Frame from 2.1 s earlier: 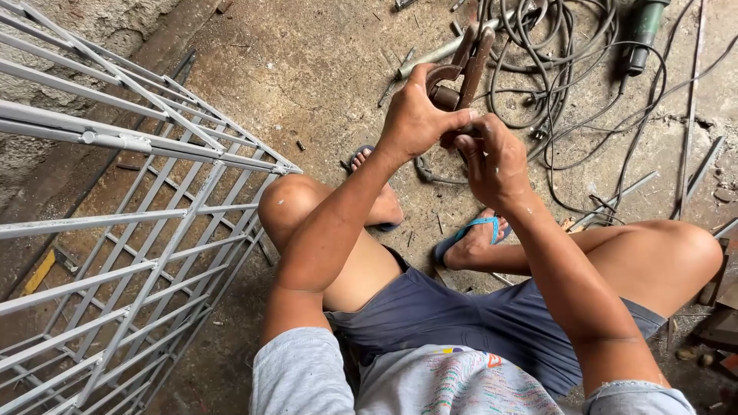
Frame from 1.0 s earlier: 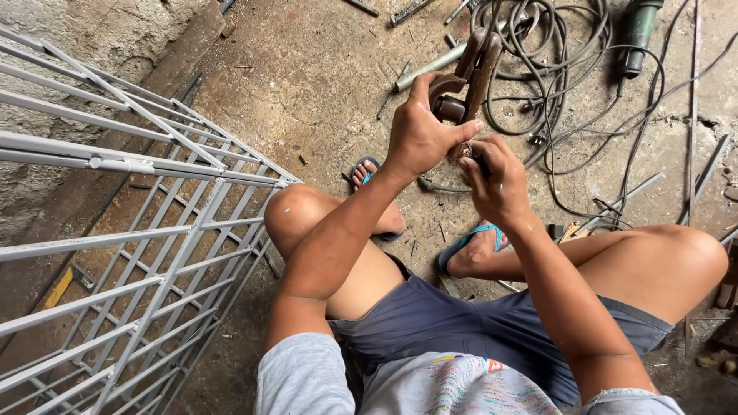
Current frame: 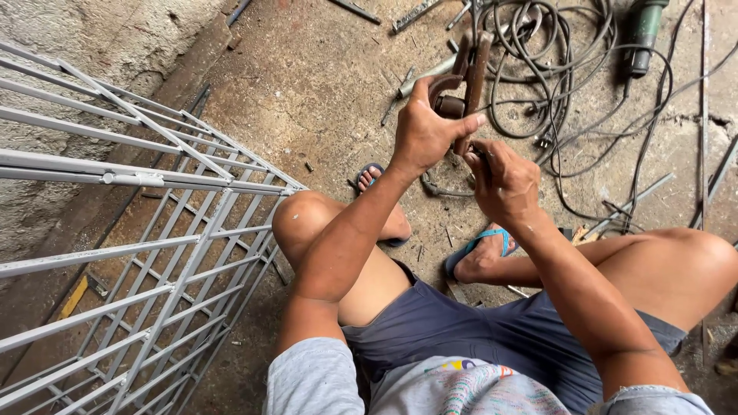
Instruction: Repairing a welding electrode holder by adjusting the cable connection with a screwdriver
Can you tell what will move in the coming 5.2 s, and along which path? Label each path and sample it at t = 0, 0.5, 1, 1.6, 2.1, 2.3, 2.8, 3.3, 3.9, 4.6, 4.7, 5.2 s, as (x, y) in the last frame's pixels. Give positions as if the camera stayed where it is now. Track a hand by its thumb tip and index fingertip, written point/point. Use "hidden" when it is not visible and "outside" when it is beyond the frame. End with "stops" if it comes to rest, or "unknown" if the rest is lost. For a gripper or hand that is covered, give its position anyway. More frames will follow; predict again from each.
brown welding electrode holder with rod: (466, 88) (475, 89) (464, 90) (477, 92) (503, 80) (512, 78) (512, 82) (502, 83) (458, 48) (388, 10) (387, 6) (320, 17)
black handle sleeve: hidden hidden hidden hidden (536, 143) (536, 143) (536, 143) (536, 143) (536, 143) (453, 141) (459, 138) (532, 149)
dark gray welding cable: (438, 191) (447, 191) (450, 193) (466, 180) (509, 179) (495, 182) (501, 186) (507, 181) (503, 183) (465, 165) (488, 157) (462, 112)
left hand: (484, 116)/(442, 79) (492, 122)/(452, 82) (493, 114)/(444, 88) (479, 104)/(458, 98) (503, 87)/(487, 100) (516, 92)/(492, 83) (529, 97)/(499, 86) (509, 103)/(484, 97) (457, 78)/(445, 62) (387, 37)/(387, 48) (391, 21)/(384, 35) (329, 43)/(316, 51)
right hand: (467, 153)/(470, 148) (480, 161)/(490, 133) (479, 152)/(484, 145) (486, 158)/(485, 159) (522, 162)/(528, 147) (499, 167)/(499, 151) (510, 163)/(511, 152) (511, 156)/(505, 156) (540, 122)/(536, 102) (458, 145)/(457, 128) (455, 149)/(462, 142) (509, 159)/(527, 130)

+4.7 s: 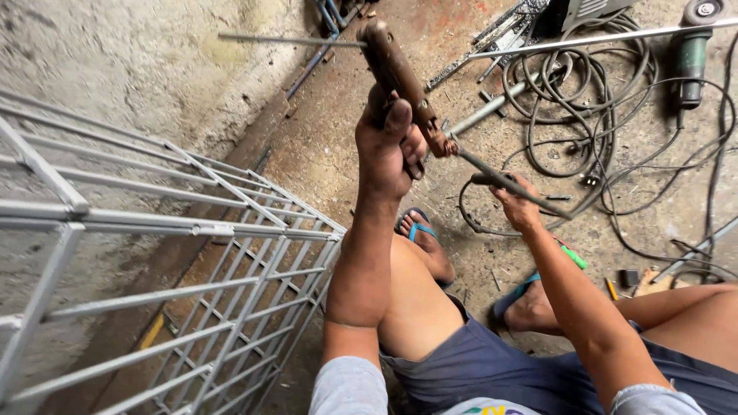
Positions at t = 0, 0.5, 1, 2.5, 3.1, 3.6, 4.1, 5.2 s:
brown welding electrode holder with rod: (402, 85) (351, 99) (483, 125) (488, 139) (488, 134) (486, 132) (483, 137) (484, 167)
black handle sleeve: (491, 180) (552, 188) (520, 199) (533, 200) (551, 220) (545, 218) (559, 192) (519, 241)
dark gray welding cable: (525, 196) (485, 158) (468, 229) (499, 215) (505, 212) (501, 208) (548, 159) (537, 156)
left hand: (405, 97)/(402, 105) (357, 117)/(349, 122) (488, 161)/(467, 133) (496, 140)/(481, 148) (492, 148)/(488, 154) (491, 146)/(481, 152) (498, 154)/(490, 118) (486, 167)/(493, 170)
right hand: (490, 190)/(496, 182) (536, 198)/(549, 170) (502, 208)/(511, 165) (513, 214)/(531, 185) (522, 211)/(523, 220) (517, 208)/(517, 217) (532, 215)/(536, 173) (512, 255)/(514, 245)

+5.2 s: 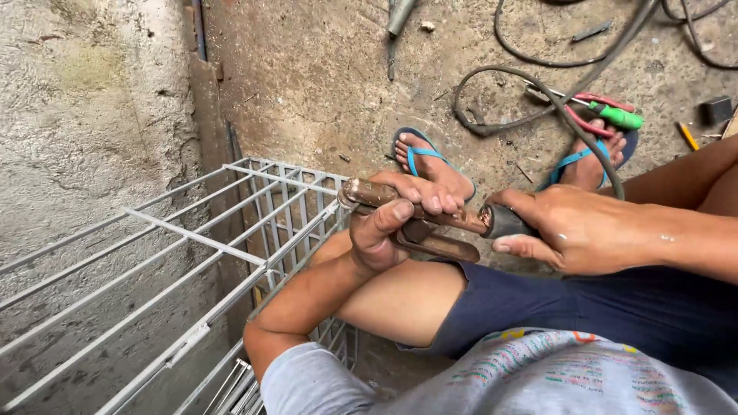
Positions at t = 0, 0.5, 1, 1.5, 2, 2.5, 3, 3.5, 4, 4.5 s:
brown welding electrode holder with rod: (406, 210) (405, 210) (408, 230) (389, 252) (408, 264) (402, 223) (409, 221) (401, 199) (387, 205) (376, 227)
black handle sleeve: (510, 222) (511, 228) (519, 245) (515, 259) (518, 288) (494, 260) (504, 229) (498, 192) (499, 182) (513, 232)
dark gray welding cable: (513, 71) (507, 75) (508, 85) (501, 84) (506, 87) (507, 86) (518, 97) (507, 87) (469, 95) (464, 165)
left hand: (408, 209)/(421, 206) (399, 209)/(409, 200) (407, 232)/(416, 222) (392, 261)/(398, 253) (399, 265)/(410, 257) (385, 210)/(389, 181) (388, 211)/(369, 182) (364, 165)/(375, 171) (370, 159)/(373, 171) (366, 190)/(368, 199)
right hand: (501, 251)/(507, 220) (499, 255)/(494, 222) (507, 265)/(514, 266) (500, 290)/(497, 249) (502, 329)/(518, 293) (489, 300)/(485, 251) (486, 255)/(489, 234) (481, 216)/(471, 182) (492, 204)/(481, 159) (498, 233)/(504, 227)

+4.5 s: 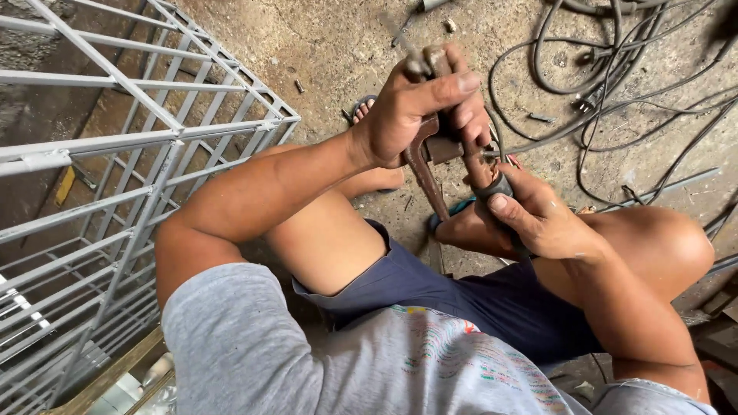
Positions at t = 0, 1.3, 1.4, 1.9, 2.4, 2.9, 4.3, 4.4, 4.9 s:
brown welding electrode holder with rod: (446, 129) (426, 150) (430, 156) (452, 184) (453, 192) (457, 191) (476, 171) (488, 140) (483, 116)
black handle sleeve: (500, 207) (460, 202) (455, 208) (448, 244) (456, 239) (448, 233) (450, 208) (469, 188) (498, 169)
dark gray welding cable: (497, 133) (507, 81) (514, 87) (531, 104) (536, 112) (540, 111) (551, 117) (561, 115) (565, 137)
left hand: (475, 83)/(459, 97) (428, 121)/(418, 131) (423, 124)/(416, 136) (429, 160)/(422, 164) (440, 169)/(433, 173) (450, 181)/(436, 184) (472, 143)/(466, 149) (485, 109)/(491, 109) (508, 69)/(485, 63)
right hand: (496, 201)/(486, 203) (443, 217)/(451, 202) (440, 227)/(441, 204) (431, 268)/(445, 230) (438, 259)/(446, 232) (428, 253)/(454, 226) (429, 226)/(450, 188) (448, 206)/(472, 178) (487, 195)/(512, 161)

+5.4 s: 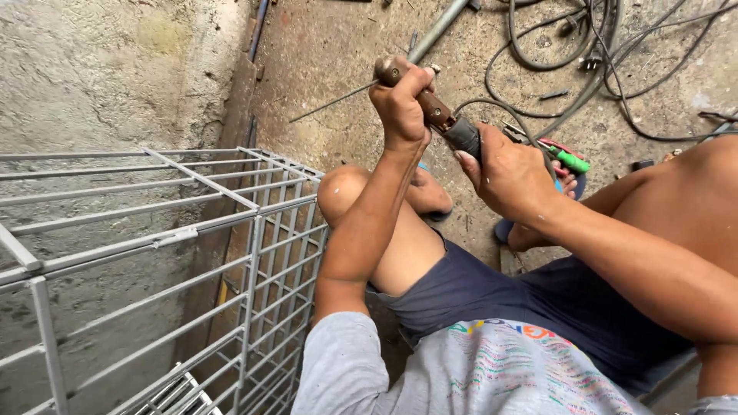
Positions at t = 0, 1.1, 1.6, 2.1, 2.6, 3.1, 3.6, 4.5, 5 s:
brown welding electrode holder with rod: (422, 99) hidden hidden (429, 103) (421, 101) (405, 116) (398, 114) (400, 96) (387, 133)
black handle sleeve: (466, 138) (435, 125) (448, 124) (459, 157) (447, 133) (443, 154) (433, 154) (436, 135) (452, 162)
dark gray welding cable: (496, 103) (427, 185) (433, 181) (424, 185) (484, 113) (483, 115) (492, 106) (492, 99) (402, 180)
right hand: (462, 156)/(478, 129) (430, 140)/(444, 138) (437, 122)/(447, 121) (443, 163)/(447, 149) (445, 152)/(457, 133) (433, 177)/(444, 168) (424, 174)/(438, 150) (437, 153)/(446, 134) (452, 177)/(438, 177)

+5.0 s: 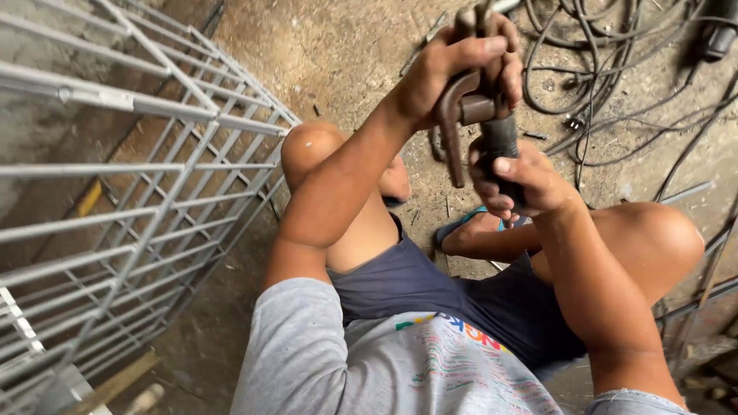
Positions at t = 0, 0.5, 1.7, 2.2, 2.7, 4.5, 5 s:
brown welding electrode holder with rod: (475, 86) (459, 88) (473, 98) (508, 84) (507, 87) (465, 92) (462, 95)
black handle sleeve: (502, 152) (498, 151) (464, 129) (493, 151) (489, 135) (504, 134) (499, 127)
dark gray welding cable: (437, 148) (433, 161) (439, 158) (440, 153) (455, 144) (476, 209) (487, 181)
left hand: (500, 46)/(514, 46) (477, 31)/(483, 54) (468, 48)/(467, 61) (458, 59)/(456, 68) (454, 76)/(450, 81) (484, 48)/(476, 60) (482, 54)/(476, 58)
right hand: (498, 167)/(474, 161) (498, 137)/(462, 149) (461, 139)/(470, 91) (478, 167)/(472, 145) (473, 162)/(467, 143) (507, 134)/(493, 134) (486, 134)/(499, 111)

